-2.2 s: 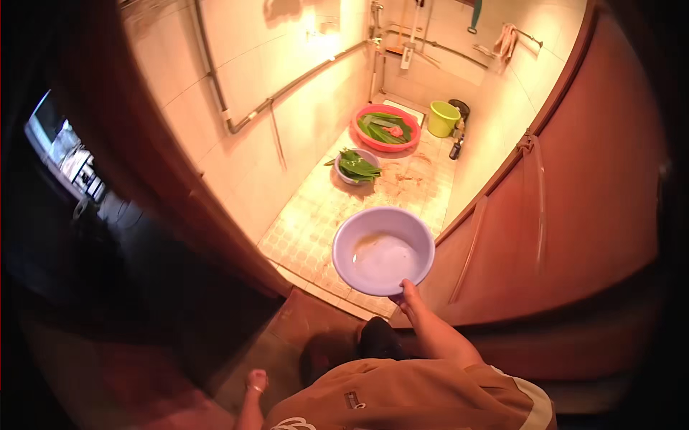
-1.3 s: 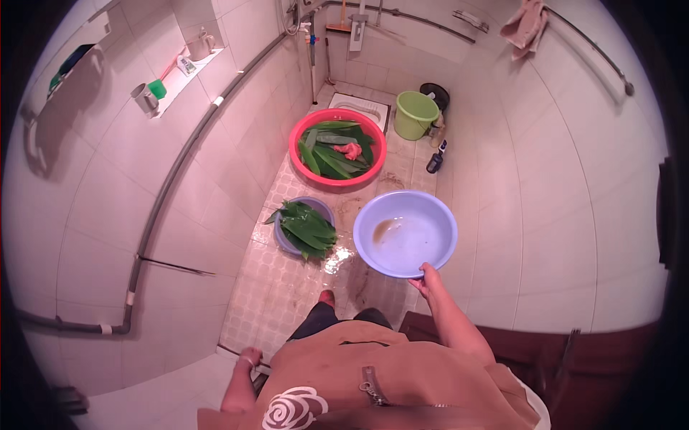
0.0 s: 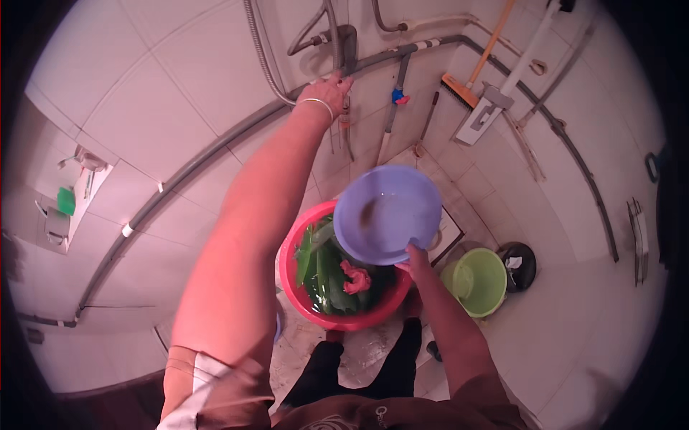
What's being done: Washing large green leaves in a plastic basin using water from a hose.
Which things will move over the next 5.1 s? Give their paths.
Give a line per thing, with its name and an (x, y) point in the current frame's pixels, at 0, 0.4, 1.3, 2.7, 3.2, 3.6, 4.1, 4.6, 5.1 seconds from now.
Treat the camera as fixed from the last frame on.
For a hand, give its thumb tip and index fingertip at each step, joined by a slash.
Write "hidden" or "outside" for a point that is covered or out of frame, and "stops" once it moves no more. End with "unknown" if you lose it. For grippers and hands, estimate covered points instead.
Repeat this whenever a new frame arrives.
large lavender plastic basin: (388, 215) (373, 191) (372, 192) (377, 190) (434, 201) (449, 199) (406, 190) (365, 186) (364, 188)
left hand: (338, 103)/(345, 81) (344, 89)/(341, 85) (357, 80)/(340, 89) (347, 90)/(346, 83) (352, 214)/(350, 184) (359, 361)/(352, 353) (349, 130)/(349, 96) (336, 94)/(329, 88) (341, 87)/(328, 86)
right hand: (407, 249)/(406, 245) (397, 215)/(396, 212) (387, 218)/(388, 217) (394, 215)/(393, 214) (453, 223)/(451, 224) (463, 208)/(474, 198) (432, 204)/(430, 206) (389, 207)/(387, 208) (385, 208)/(383, 208)

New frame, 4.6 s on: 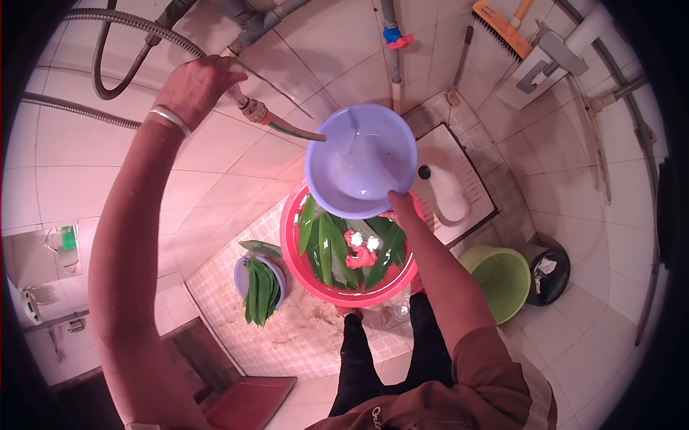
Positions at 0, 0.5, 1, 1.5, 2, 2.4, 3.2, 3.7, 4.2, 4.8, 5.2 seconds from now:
large lavender plastic basin: (362, 161) (362, 163) (363, 163) (368, 164) (371, 221) (382, 274) (251, 333) (234, 332) (230, 336) (230, 338) (234, 341)
left hand: (239, 82)/(231, 75) (247, 67)/(234, 70) (254, 48)/(234, 73) (234, 81)/(236, 68) (339, 280)/(350, 281) (382, 346)/(385, 333) (289, 388)/(294, 373) (281, 386)/(279, 371) (277, 393)/(277, 377) (279, 396)/(283, 379) (278, 396)/(282, 379)
right hand: (390, 193)/(391, 189) (385, 193)/(388, 188) (386, 191)/(390, 187) (393, 193)/(394, 187) (436, 243)/(429, 236) (398, 273)/(412, 231) (283, 305)/(265, 290) (241, 319)/(226, 314) (225, 286)/(219, 282) (229, 287)/(225, 277) (234, 348)/(228, 340)

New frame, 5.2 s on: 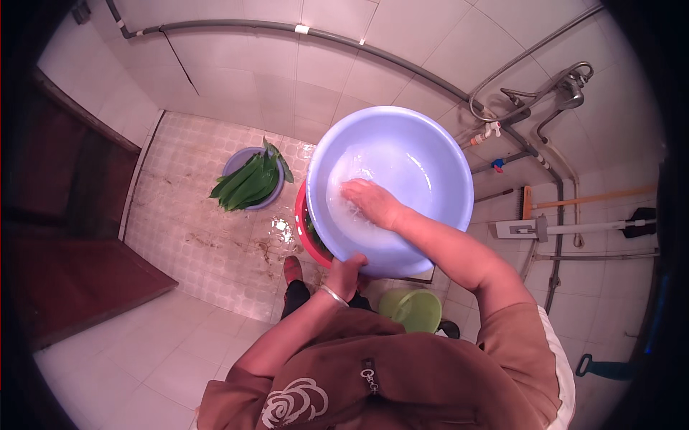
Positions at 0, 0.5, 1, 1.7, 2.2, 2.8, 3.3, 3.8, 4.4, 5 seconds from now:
large lavender plastic basin: (390, 191) (385, 191) (371, 181) (349, 168) (340, 165) (329, 165) (329, 159) (326, 179) (361, 209) (322, 212)
left hand: (364, 259)/(367, 248) (361, 259)/(363, 244) (351, 253)/(353, 237) (334, 245)/(333, 228) (325, 239)/(324, 224) (313, 239)/(313, 221) (307, 233)/(309, 220) (299, 236)/(304, 229) (318, 256)/(321, 246) (254, 196)/(258, 198)
right hand: (356, 195)/(350, 186) (358, 188)/(351, 177) (325, 199)/(314, 171) (314, 149)/(313, 129) (290, 175)/(280, 153) (277, 194)/(262, 170) (265, 195)/(253, 170) (307, 193)/(304, 173) (256, 221)/(248, 209) (389, 201)/(388, 192)

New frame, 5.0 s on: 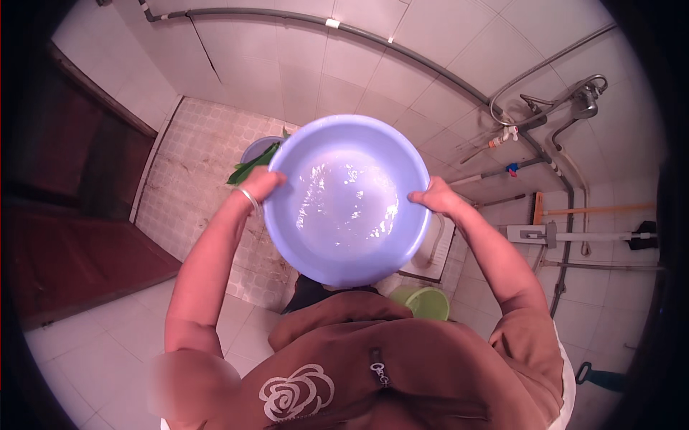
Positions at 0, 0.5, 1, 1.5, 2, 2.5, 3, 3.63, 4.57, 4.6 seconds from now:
large lavender plastic basin: (348, 201) (345, 220) (358, 231) (379, 227) (393, 236) (391, 233) (392, 229) (393, 229) (398, 229) (400, 228)
left hand: (283, 181)/(287, 184) (296, 264)/(297, 253) (307, 254)/(309, 252) (325, 250)/(328, 246) (337, 261)/(340, 260) (333, 260)/(336, 261) (330, 257)/(333, 258) (328, 254)/(332, 253) (335, 252)/(338, 242) (336, 251)/(339, 242)
right hand: (411, 195)/(411, 188) (409, 228)/(412, 213) (382, 289)/(386, 280) (414, 260)/(412, 242) (380, 240)/(386, 213) (377, 247)/(370, 237) (378, 235)/(378, 216) (357, 268)/(347, 248) (332, 239)/(318, 216) (332, 234)/(319, 211)

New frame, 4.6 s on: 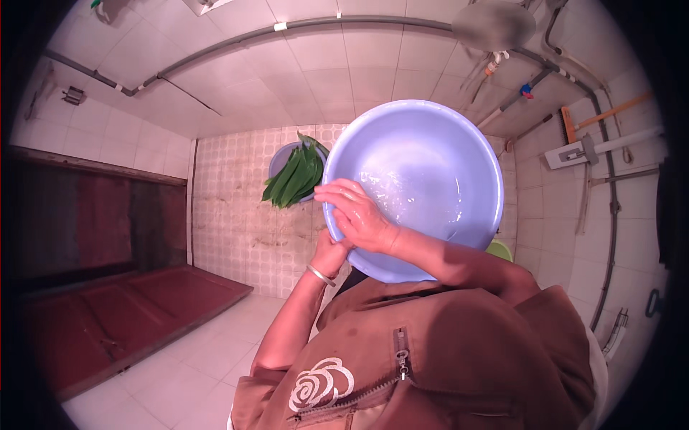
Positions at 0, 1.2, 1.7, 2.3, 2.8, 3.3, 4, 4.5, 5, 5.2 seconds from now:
large lavender plastic basin: (413, 191) (371, 194) (352, 203) (354, 191) (377, 165) (375, 177) (401, 156) (451, 180) (454, 204) (460, 207)
left hand: (356, 233)/(358, 223) (361, 192)/(339, 159) (393, 198)/(381, 170) (405, 202)/(403, 174) (409, 222)/(422, 196) (412, 202)/(417, 178) (383, 213)/(382, 207) (416, 228)/(416, 215) (411, 244)/(413, 233) (408, 242)/(410, 234)
right hand: (339, 219)/(318, 202) (439, 220)/(430, 217) (416, 233)/(407, 232) (422, 225)/(413, 220) (440, 199)/(432, 195) (434, 214)/(428, 209) (453, 169)/(463, 138) (417, 192)/(412, 162) (430, 239)/(415, 215) (456, 248)/(437, 229)

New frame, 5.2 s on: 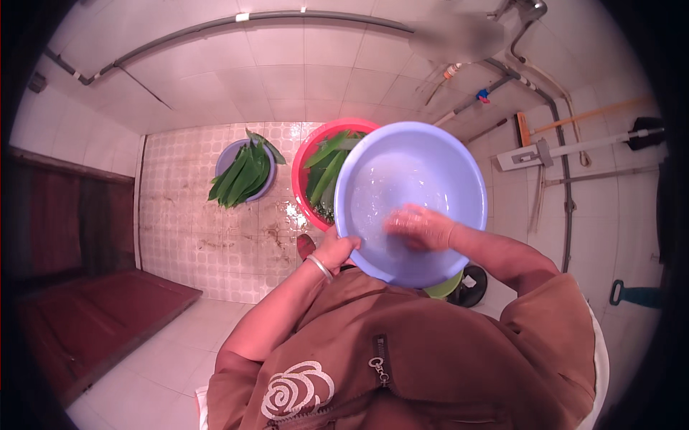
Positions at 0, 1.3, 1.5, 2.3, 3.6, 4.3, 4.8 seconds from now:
large lavender plastic basin: (411, 204) (403, 203) (407, 204) (400, 204) (354, 197) (335, 203) (341, 201)
left hand: (359, 241)/(360, 232) (351, 236)/(354, 234) (353, 239)/(356, 236) (348, 239)/(350, 235) (314, 192)/(310, 152) (361, 223)/(365, 193) (344, 216)/(347, 192)
right hand: (407, 245)/(387, 227) (378, 253)/(373, 248) (388, 200)/(387, 193) (374, 259)/(359, 239) (422, 196)/(416, 187) (399, 209)/(395, 207) (404, 216)/(400, 213)

